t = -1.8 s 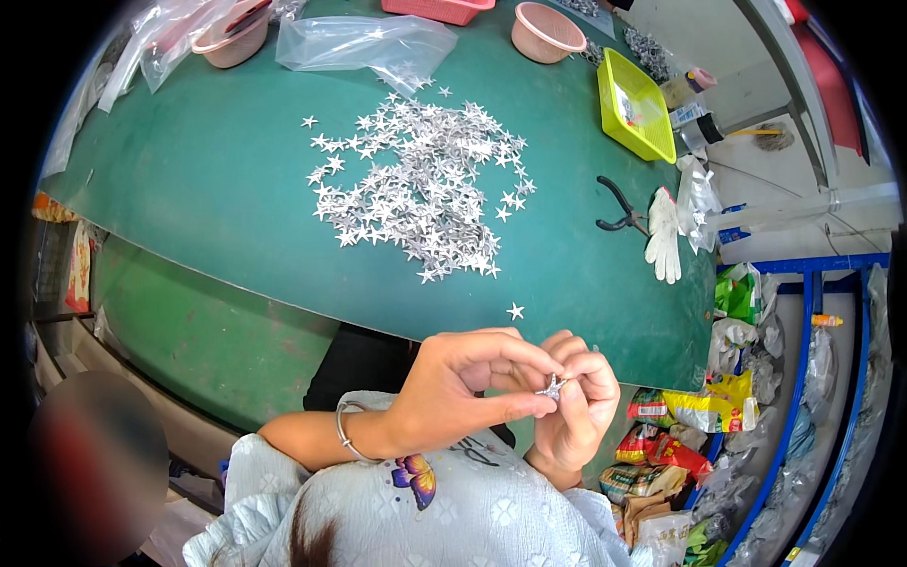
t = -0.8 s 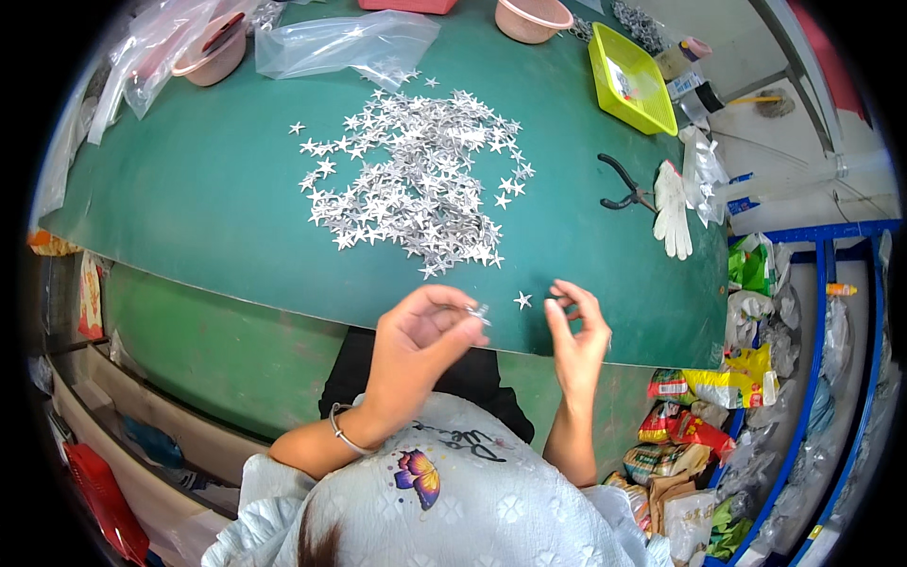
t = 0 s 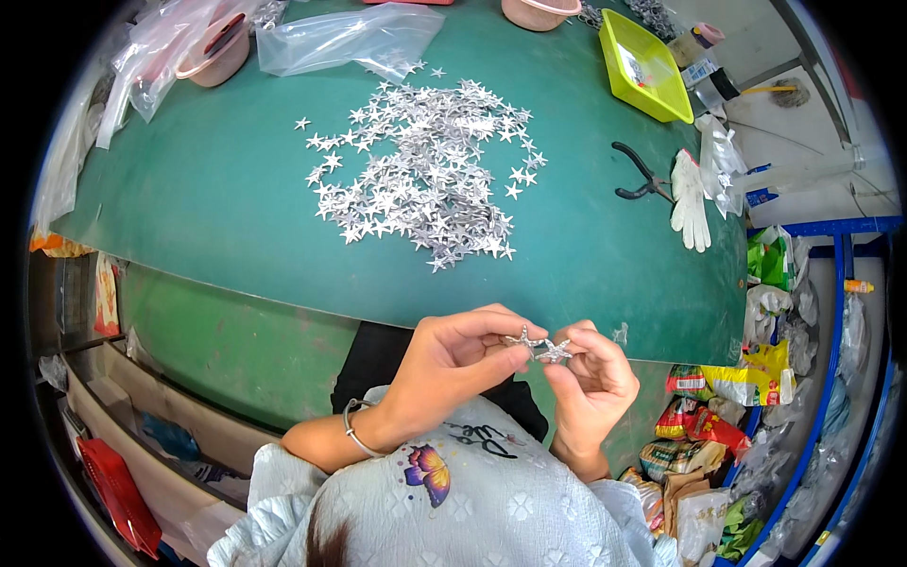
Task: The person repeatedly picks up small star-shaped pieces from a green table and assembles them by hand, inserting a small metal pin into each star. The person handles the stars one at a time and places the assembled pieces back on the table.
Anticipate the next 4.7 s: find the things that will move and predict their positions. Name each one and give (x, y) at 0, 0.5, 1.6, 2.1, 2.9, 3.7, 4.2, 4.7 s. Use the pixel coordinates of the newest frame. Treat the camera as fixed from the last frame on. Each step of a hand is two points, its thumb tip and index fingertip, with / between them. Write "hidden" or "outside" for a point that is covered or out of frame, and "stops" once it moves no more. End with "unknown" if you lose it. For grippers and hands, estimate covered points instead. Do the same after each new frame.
small silver star: (524, 340) (528, 356) (544, 361) (548, 377) (546, 385) (545, 386) (545, 385) (531, 358)
small silver star: (556, 352) (558, 366) (544, 353) (546, 374) (543, 384) (542, 385) (542, 383) (533, 359)
left hand: (521, 354)/(539, 331) (521, 374)/(541, 353) (525, 373)/(544, 328) (520, 378)/(541, 356) (517, 384)/(536, 366) (513, 382)/(534, 366) (516, 383)/(535, 366) (508, 354)/(524, 346)
right hand: (534, 371)/(566, 327) (541, 383)/(571, 344) (557, 357)/(558, 351) (572, 369)/(566, 371) (567, 377)/(567, 374) (562, 377)/(572, 371) (561, 371)/(568, 365) (550, 355)/(551, 351)

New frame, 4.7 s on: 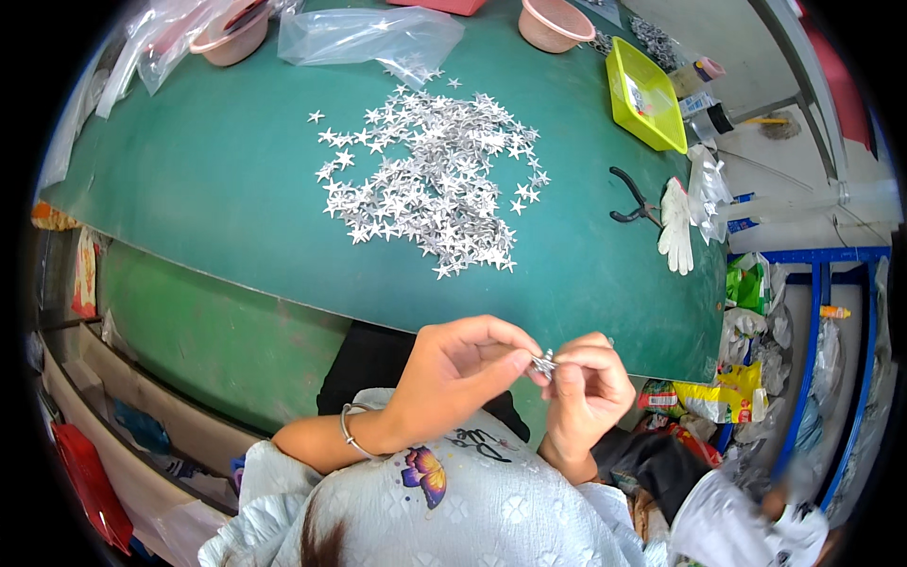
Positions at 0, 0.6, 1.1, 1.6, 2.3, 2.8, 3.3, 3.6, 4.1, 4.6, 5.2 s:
small silver star: hidden hidden hidden hidden (545, 294) (536, 307) (529, 309) (529, 305) (521, 309) (477, 286) (458, 293)
left hand: (521, 360)/(535, 353) (443, 275)/(444, 269) (438, 244)/(451, 210) (424, 260)/(435, 247) (534, 312)/(542, 273) (518, 321)/(527, 286) (515, 323)/(527, 286) (516, 324)/(531, 276) (512, 323)/(526, 280) (477, 293)/(478, 269) (496, 304)/(502, 273)
right hand: (558, 362)/(559, 358) (488, 242)/(500, 227) (528, 259)/(527, 251) (496, 240)/(499, 228) (549, 306)/(553, 284) (540, 321)/(546, 298) (532, 330)/(541, 297) (527, 327)/(541, 316) (510, 273)/(531, 236) (522, 272)/(531, 261) (523, 292)/(522, 286)

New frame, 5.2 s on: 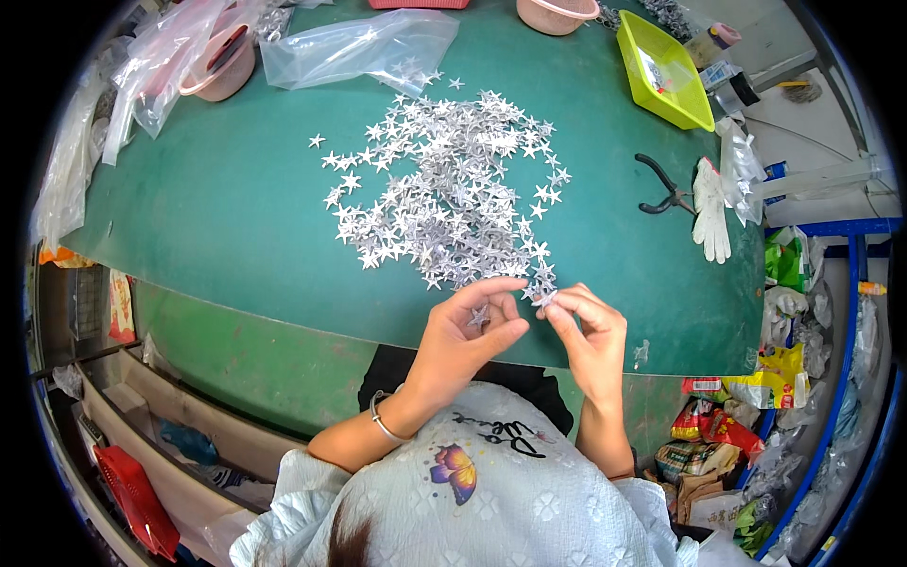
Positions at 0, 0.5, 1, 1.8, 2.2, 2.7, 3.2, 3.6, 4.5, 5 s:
small silver star: (478, 316) (481, 336) (472, 328) (461, 319) (470, 338) (477, 346) (477, 344) (483, 334) (486, 348) (484, 352)
small silver star: (546, 298) (545, 336) hidden hidden hidden hidden hidden hidden hidden hidden
small silver star: hidden hidden hidden (528, 298) (537, 325) (548, 336) (547, 337) (561, 328) (545, 342) (538, 347)
left hand: (518, 325)/(523, 291) (529, 349)/(538, 317) (511, 317)/(510, 318) (503, 315)/(506, 289) (514, 337)/(523, 324) (521, 352)/(535, 338) (524, 353)/(535, 314) (467, 303)/(518, 259) (422, 281)/(528, 260) unknown
right hand: (548, 308)/(546, 301) (552, 347)/(561, 332) (565, 312)/(569, 292) (538, 304)/(536, 295) (546, 331)/(548, 323) (558, 337)/(559, 331) (556, 342)/(558, 333) (562, 335)/(570, 327) (546, 347)/(555, 337) (541, 354)/(551, 342)

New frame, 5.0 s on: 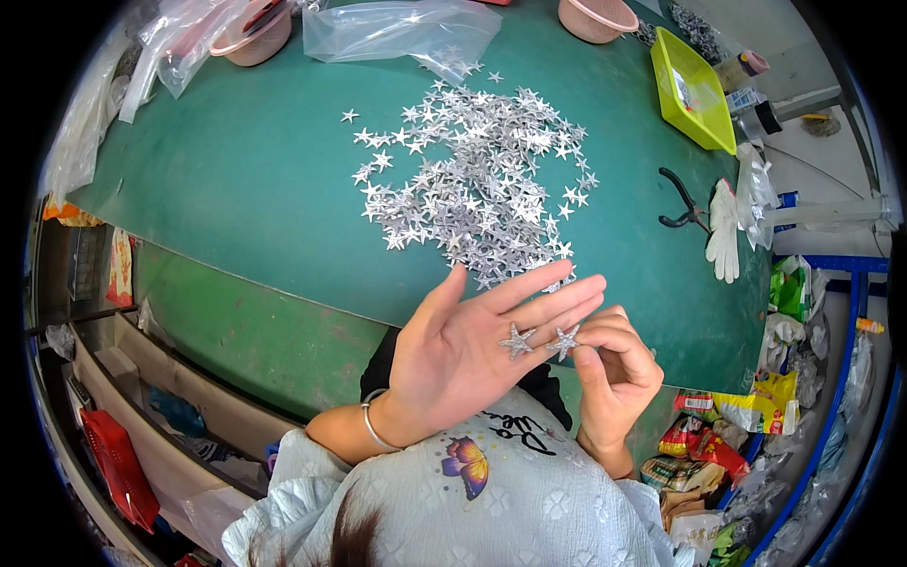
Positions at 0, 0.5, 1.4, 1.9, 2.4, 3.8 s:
small silver star: (564, 342) (552, 337) (503, 314) (503, 326) (493, 324) (494, 338)
small silver star: hidden hidden hidden (567, 281) (559, 325) (567, 334)
right hand: (566, 349)/(578, 338) (556, 354)/(568, 341) (576, 267)/(583, 238) (579, 276)/(571, 268) (568, 323)/(566, 308) (578, 340)/(577, 333)

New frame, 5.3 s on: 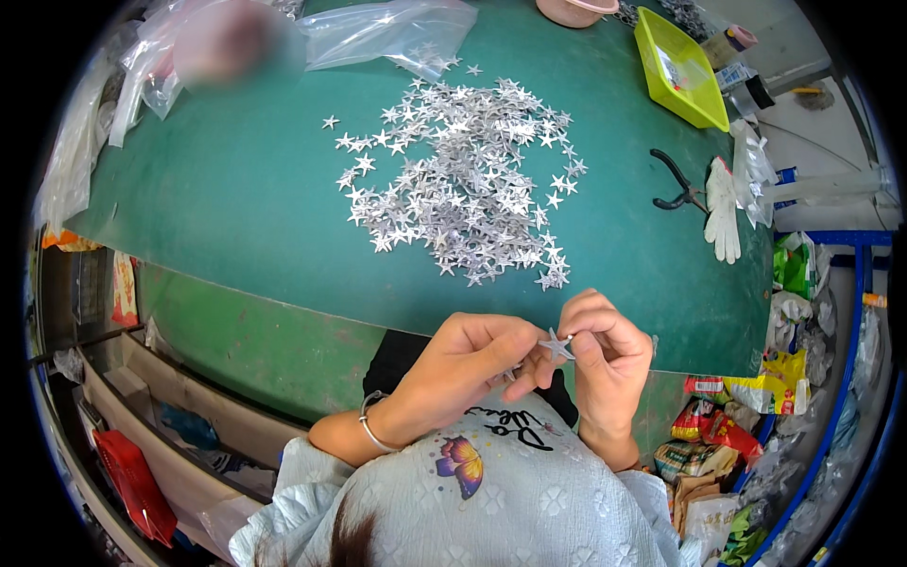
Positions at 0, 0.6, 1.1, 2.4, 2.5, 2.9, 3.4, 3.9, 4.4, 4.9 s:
small silver star: (557, 346) (502, 355) (497, 347) hidden hidden (472, 332) (478, 336) hidden hidden hidden
small silver star: hidden hidden hidden (540, 346) (539, 348) (540, 347) (542, 341) (541, 339) (545, 323) (545, 339)
left hand: (527, 328)/(553, 358) (532, 359)/(552, 370) (511, 316)/(532, 324) (517, 332)/(527, 339) (517, 330)/(529, 341) (517, 339)/(520, 324) (519, 345)/(529, 328) (520, 336)/(523, 330) (517, 333)/(531, 328) (522, 351)/(532, 339)
right hand: (564, 336)/(563, 331) (555, 252)/(562, 234) (535, 250)/(541, 239) (537, 346)/(554, 321) (535, 347)/(548, 321) (541, 348)/(553, 330) (546, 350)/(557, 334) (543, 338)/(540, 334) (563, 318)/(550, 333) (547, 336)/(545, 333)

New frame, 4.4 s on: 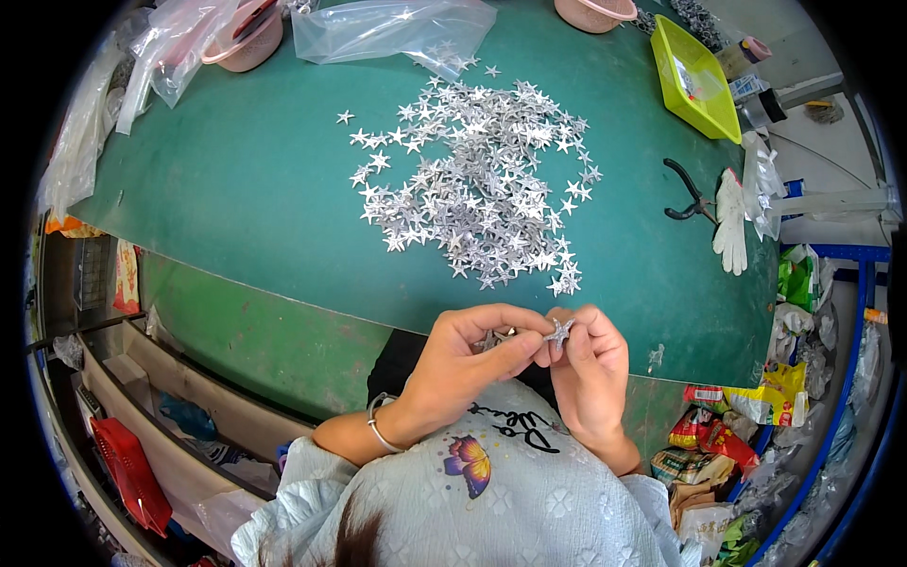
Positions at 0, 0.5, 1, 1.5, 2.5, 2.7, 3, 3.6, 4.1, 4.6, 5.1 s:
small silver star: (560, 332) (560, 348) (554, 359) (555, 364) (543, 322) (546, 322) (545, 325) (532, 317) (535, 319) (573, 295) (616, 285)
left hand: (532, 340)/(546, 335) (536, 359)/(547, 347) (530, 362)/(544, 349) (535, 366)/(549, 349) (514, 315)/(536, 331) (519, 322)/(540, 338) (524, 326)/(543, 347) (520, 325)/(526, 312) (519, 320)/(528, 314) (525, 301)/(532, 288) (502, 287)/(519, 275)
right hand: (579, 327)/(564, 341) (562, 344)/(560, 341) (554, 351)/(555, 345) (555, 352)/(554, 344) (543, 341)/(548, 324) (549, 336)/(551, 324) (553, 331)/(552, 323) (545, 318)/(542, 307) (550, 317)/(544, 309) (587, 298)/(581, 289) (631, 289)/(635, 281)

